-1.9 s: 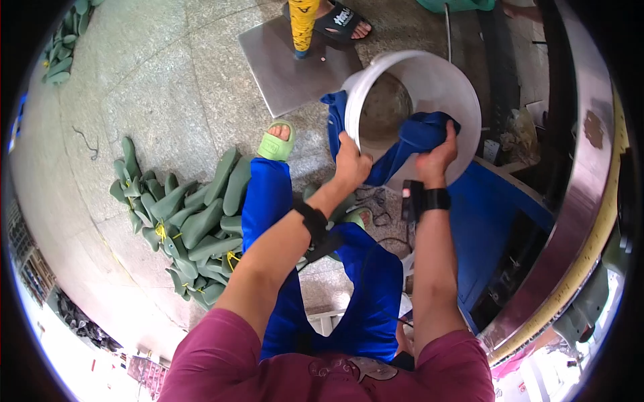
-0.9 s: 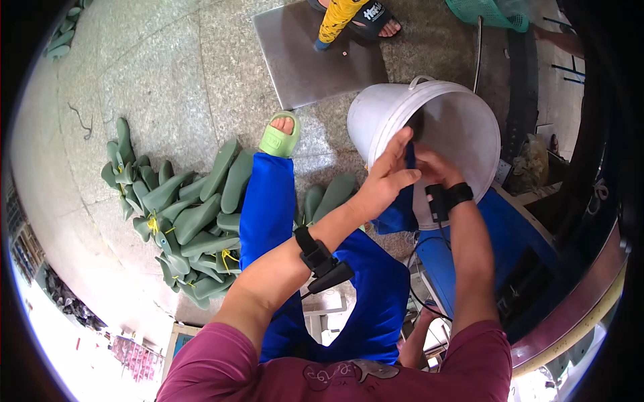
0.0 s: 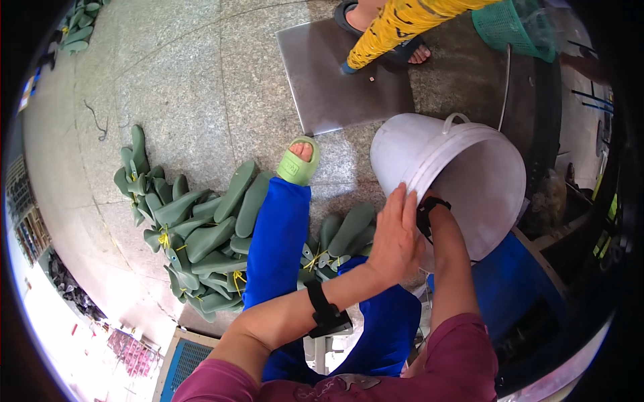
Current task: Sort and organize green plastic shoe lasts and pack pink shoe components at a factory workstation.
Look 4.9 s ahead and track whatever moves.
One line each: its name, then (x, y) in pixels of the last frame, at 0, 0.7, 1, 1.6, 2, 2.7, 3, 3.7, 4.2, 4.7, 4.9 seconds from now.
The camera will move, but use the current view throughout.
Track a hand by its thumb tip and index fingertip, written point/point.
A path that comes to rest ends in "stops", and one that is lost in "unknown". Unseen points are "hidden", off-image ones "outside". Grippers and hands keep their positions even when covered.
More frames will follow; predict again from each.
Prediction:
dark blue cloth: hidden (454, 217) (457, 266) (470, 249) (482, 251) (472, 255) (477, 276) (467, 241) (465, 231) (421, 329) outside
left hand: (417, 237)/(410, 189) (447, 194)/(427, 198) (480, 221)/(475, 232) (479, 234)/(497, 244) (492, 234)/(491, 251) (481, 241)/(486, 259) (474, 255)/(495, 276) (455, 269)/(452, 243) (461, 254)/(457, 220) (373, 243)/(372, 233) (372, 281)/(374, 266)
right hand: (396, 180)/(406, 161) (485, 258)/(478, 244) (487, 272)/(476, 262) (486, 239)/(473, 216) (493, 232)/(488, 208) (506, 247)/(487, 223) (511, 259)/(504, 233) (476, 224)/(478, 214) (455, 232)/(461, 224) (458, 395)/(479, 355) outside

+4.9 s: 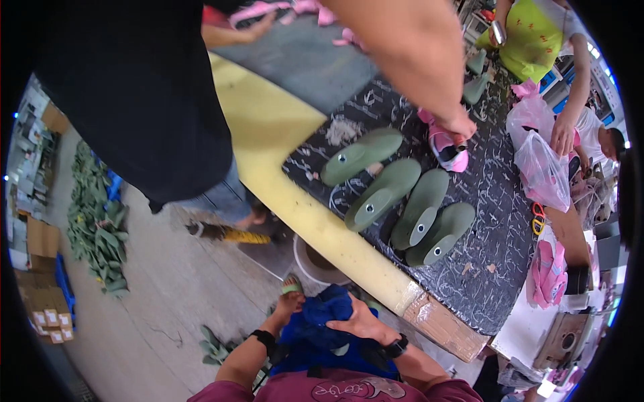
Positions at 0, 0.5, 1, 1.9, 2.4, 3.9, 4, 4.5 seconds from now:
dark blue cloth: (327, 307) (458, 316) (474, 287) (471, 288) (473, 281) hidden (473, 286) (472, 282)
left hand: (300, 300)/(301, 296) (314, 260)/(310, 256) (306, 222)/(294, 237) stops
right hand: (328, 324)/(327, 297) (459, 322)/(472, 296) (467, 300)/(494, 267) (463, 303)/(490, 271) (467, 295)/(494, 263) unknown

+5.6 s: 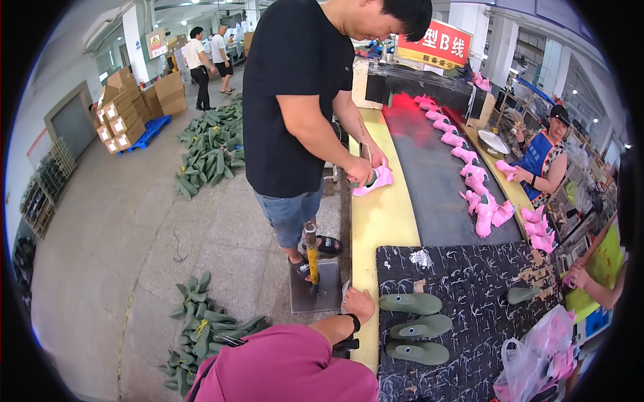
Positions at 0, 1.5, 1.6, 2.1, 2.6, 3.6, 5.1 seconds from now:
green plastic shoe last: (411, 303) (411, 303) (411, 303) (411, 303) (411, 301) (402, 275) (403, 273)
green plastic shoe last: (421, 328) (421, 328) (421, 328) (425, 326) (426, 324) (416, 293) (414, 292)
green plastic shoe last: (418, 352) (418, 352) (418, 352) (420, 351) (423, 350) (418, 315) (414, 313)
left hand: (367, 292)/(353, 291) (354, 287)/(341, 288) (353, 285)/(341, 286) (393, 352)/(400, 334) (399, 352)/(402, 335) (393, 323)/(403, 307) (409, 367)/(415, 361)

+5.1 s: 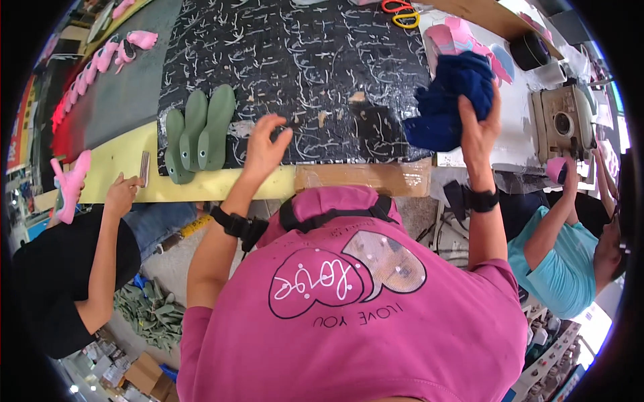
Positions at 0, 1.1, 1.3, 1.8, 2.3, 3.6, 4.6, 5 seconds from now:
dark blue cloth: (453, 100) (396, 132) (395, 132) (400, 134) (399, 136) (399, 136) (394, 133) (393, 131)
left hand: (289, 131)/(284, 121) (295, 145)/(284, 122) unknown
right hand: (461, 96)/(487, 77) (392, 140)/(398, 115) (392, 139)/(398, 114) (393, 142)/(400, 118) (393, 144)/(400, 119) (392, 143)/(398, 119) (394, 137)/(398, 113) (389, 138)/(399, 114)

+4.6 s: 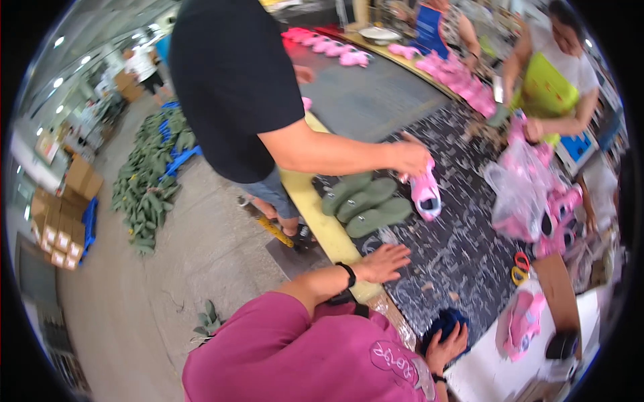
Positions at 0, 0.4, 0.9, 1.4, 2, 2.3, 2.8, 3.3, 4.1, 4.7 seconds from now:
dark blue cloth: (446, 332) (446, 331) (445, 329) (448, 328) (450, 329) (455, 337) (461, 339) (463, 338) (456, 334) (453, 335)

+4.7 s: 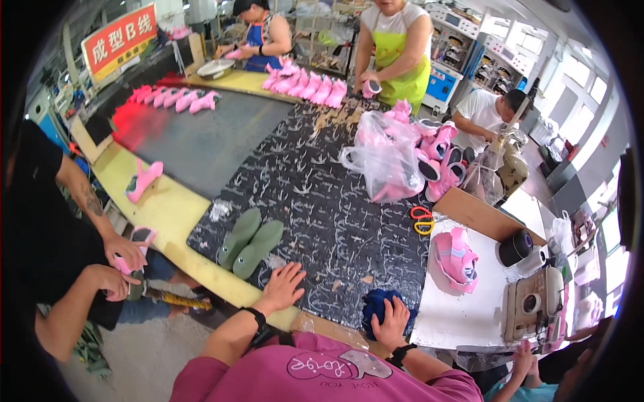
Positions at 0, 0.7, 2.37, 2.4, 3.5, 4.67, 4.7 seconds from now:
clear plastic bag of pink shoes: (385, 161) (385, 161) (385, 161) (385, 161) (359, 266) (346, 259) (345, 258)
right hand: (375, 316)/(387, 300) (376, 317)/(388, 301) (398, 191)/(415, 167) (396, 189)/(413, 167) (349, 308)/(347, 287) (341, 281)/(330, 269) (339, 277)/(327, 265)

